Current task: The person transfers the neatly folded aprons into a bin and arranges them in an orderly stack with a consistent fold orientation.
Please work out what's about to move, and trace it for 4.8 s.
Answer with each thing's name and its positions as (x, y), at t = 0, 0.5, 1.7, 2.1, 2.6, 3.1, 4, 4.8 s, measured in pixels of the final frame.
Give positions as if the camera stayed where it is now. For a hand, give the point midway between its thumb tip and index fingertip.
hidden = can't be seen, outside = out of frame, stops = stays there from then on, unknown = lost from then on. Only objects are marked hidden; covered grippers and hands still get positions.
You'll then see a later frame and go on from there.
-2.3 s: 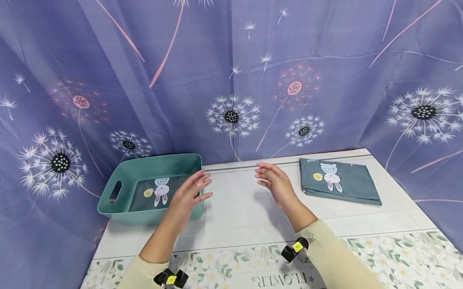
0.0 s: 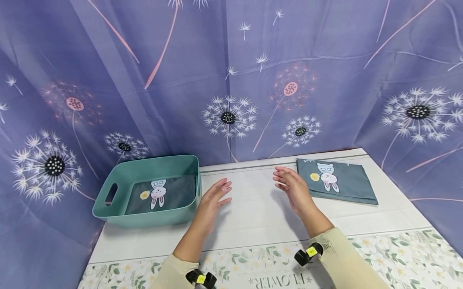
left hand: (229, 183) (232, 185) (244, 189) (249, 189) (254, 189) (258, 189) (268, 188) (277, 188)
right hand: (280, 171) (285, 172) (306, 172) (311, 172) (319, 173) (324, 174) (337, 176) (350, 177)

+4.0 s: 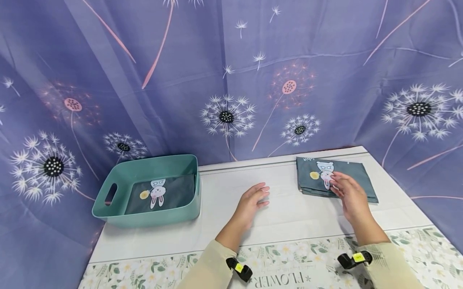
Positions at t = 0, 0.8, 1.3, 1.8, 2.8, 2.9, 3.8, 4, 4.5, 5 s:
left hand: (267, 187) (276, 187) (277, 187) (283, 188) (294, 187) (296, 187) (300, 184) (301, 185) (301, 187) (299, 190)
right hand: (337, 175) (350, 176) (359, 176) (367, 176) (374, 177) (374, 177) unknown

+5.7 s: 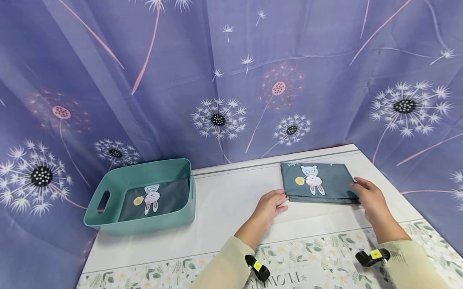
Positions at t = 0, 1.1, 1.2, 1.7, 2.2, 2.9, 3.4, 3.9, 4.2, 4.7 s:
folded dark teal apron with rabbit print: (319, 182) (313, 187) (312, 187) (307, 187) (300, 187) (292, 188) (288, 188) (283, 188) stops
left hand: (287, 194) (282, 199) (281, 200) (275, 198) (269, 198) (259, 198) (255, 199) (250, 199) (249, 200) (244, 191)
right hand: (356, 180) (347, 184) (346, 184) (341, 184) (333, 184) (327, 185) (323, 184) (319, 185) stops

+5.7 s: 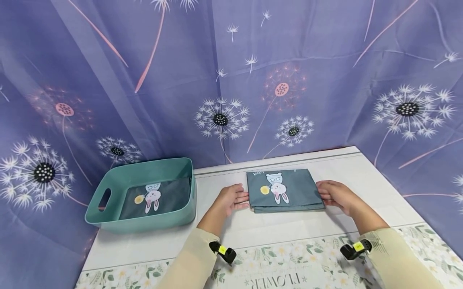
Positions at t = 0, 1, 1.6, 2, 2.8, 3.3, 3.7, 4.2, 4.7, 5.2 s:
left hand: (245, 188) (251, 188) (254, 191) (253, 193) (253, 194) (253, 192) (252, 190) (249, 188) (245, 186) (242, 184)
right hand: (321, 185) (317, 188) (316, 188) (316, 188) (316, 187) (317, 186) (317, 185) (315, 183) (312, 181) (310, 179)

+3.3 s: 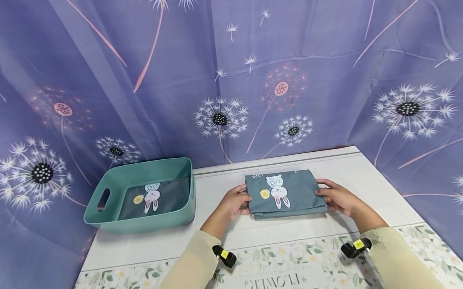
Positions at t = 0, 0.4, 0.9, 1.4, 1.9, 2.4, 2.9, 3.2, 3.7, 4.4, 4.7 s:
folded dark teal apron with rabbit print: (285, 193) (285, 191) (282, 190) (279, 188) (277, 186) (275, 184) (272, 182) (269, 180) (265, 180) (255, 177) (252, 177)
left hand: (253, 192) (251, 190) (248, 188) (244, 186) (241, 184) (238, 181) (233, 179) (231, 177) (226, 176) (217, 174) (212, 173)
right hand: (317, 186) (316, 185) (315, 183) (312, 181) (310, 179) (309, 177) (306, 174) (304, 173) (300, 171) (290, 169) (287, 167)

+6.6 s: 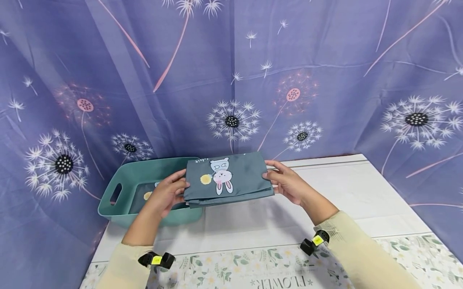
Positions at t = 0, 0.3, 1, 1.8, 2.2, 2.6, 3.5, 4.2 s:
folded dark teal apron with rabbit print: (228, 179) (223, 180) (210, 182) (192, 184) (185, 184) (177, 183) (163, 183) (157, 183)
left hand: (189, 175) (184, 176) (172, 180) (156, 181) (150, 182) (143, 181) (130, 181) (128, 180)
right hand: (266, 168) (261, 170) (250, 173) (235, 175) (227, 176) (218, 175) (203, 175) (197, 175)

